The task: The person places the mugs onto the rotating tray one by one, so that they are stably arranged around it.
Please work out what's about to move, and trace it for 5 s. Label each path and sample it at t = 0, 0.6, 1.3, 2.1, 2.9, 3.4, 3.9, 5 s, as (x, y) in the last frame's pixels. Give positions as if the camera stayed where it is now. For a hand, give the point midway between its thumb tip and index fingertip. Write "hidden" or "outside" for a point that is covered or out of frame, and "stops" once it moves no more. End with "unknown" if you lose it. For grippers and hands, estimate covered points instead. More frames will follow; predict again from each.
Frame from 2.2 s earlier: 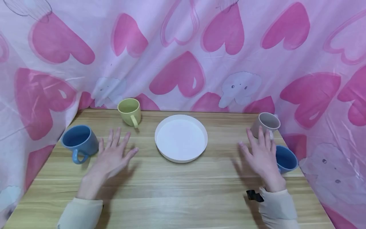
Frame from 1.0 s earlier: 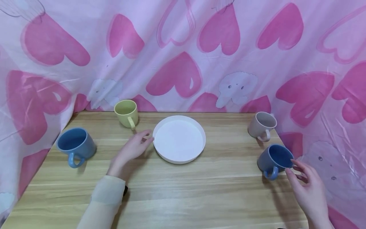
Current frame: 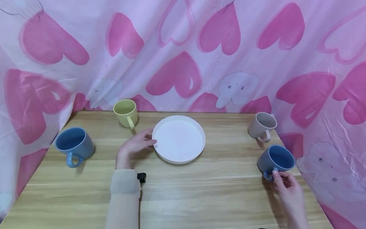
dark blue mug: (276, 161) (278, 159) (268, 145) (211, 117) (196, 107) (185, 112) (180, 117) (179, 119)
right hand: (276, 175) (273, 174) (275, 161) (226, 130) (206, 117) (195, 121) (193, 123) (196, 120)

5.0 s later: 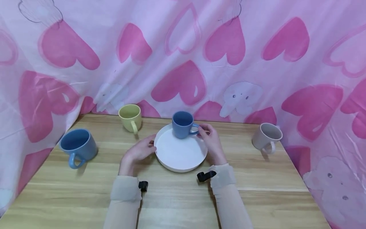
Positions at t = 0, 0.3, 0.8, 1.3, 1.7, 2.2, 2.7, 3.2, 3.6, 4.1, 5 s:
right hand: (199, 126) (203, 127) (215, 129) (247, 131) (266, 136) (281, 141) (278, 143) (277, 144) (278, 145) (272, 148) (268, 148)

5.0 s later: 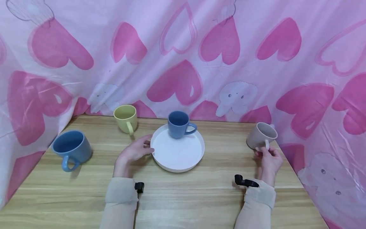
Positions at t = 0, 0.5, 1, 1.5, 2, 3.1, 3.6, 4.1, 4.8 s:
light grey mug: (262, 136) (258, 136) (251, 132) (239, 128) (226, 128) (208, 131) (202, 131) (195, 134) (194, 132)
right hand: (263, 147) (261, 144) (256, 143) (249, 140) (241, 140) (223, 140) (212, 141) (207, 144) (200, 147)

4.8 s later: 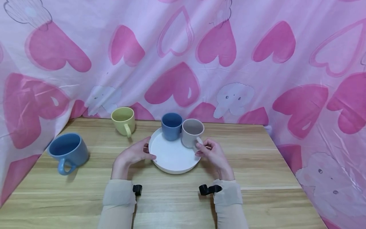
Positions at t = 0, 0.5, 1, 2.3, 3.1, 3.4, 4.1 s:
left hand: (156, 148) (155, 148) (155, 148) (151, 143) (135, 125) (128, 127) (133, 133)

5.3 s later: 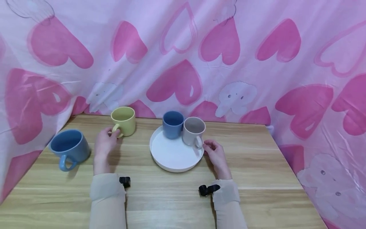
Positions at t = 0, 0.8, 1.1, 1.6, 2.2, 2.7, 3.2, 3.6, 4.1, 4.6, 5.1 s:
yellow-green mug: (124, 121) (122, 120) (123, 116) (126, 111) (149, 123) (177, 140) (184, 145) (188, 149) stops
left hand: (117, 131) (110, 127) (112, 123) (113, 121) (136, 137) (159, 152) (168, 156) (174, 157) (173, 164) (173, 163) (165, 154)

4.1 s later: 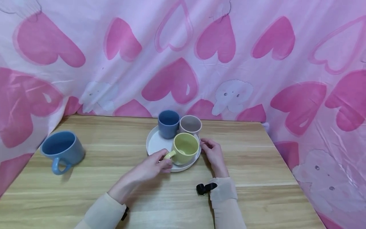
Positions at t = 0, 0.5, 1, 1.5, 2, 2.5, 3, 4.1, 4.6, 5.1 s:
left hand: (170, 163) (170, 163) (162, 154) (149, 153) (102, 158) (66, 163) (51, 160) (59, 167) (46, 163) (43, 158)

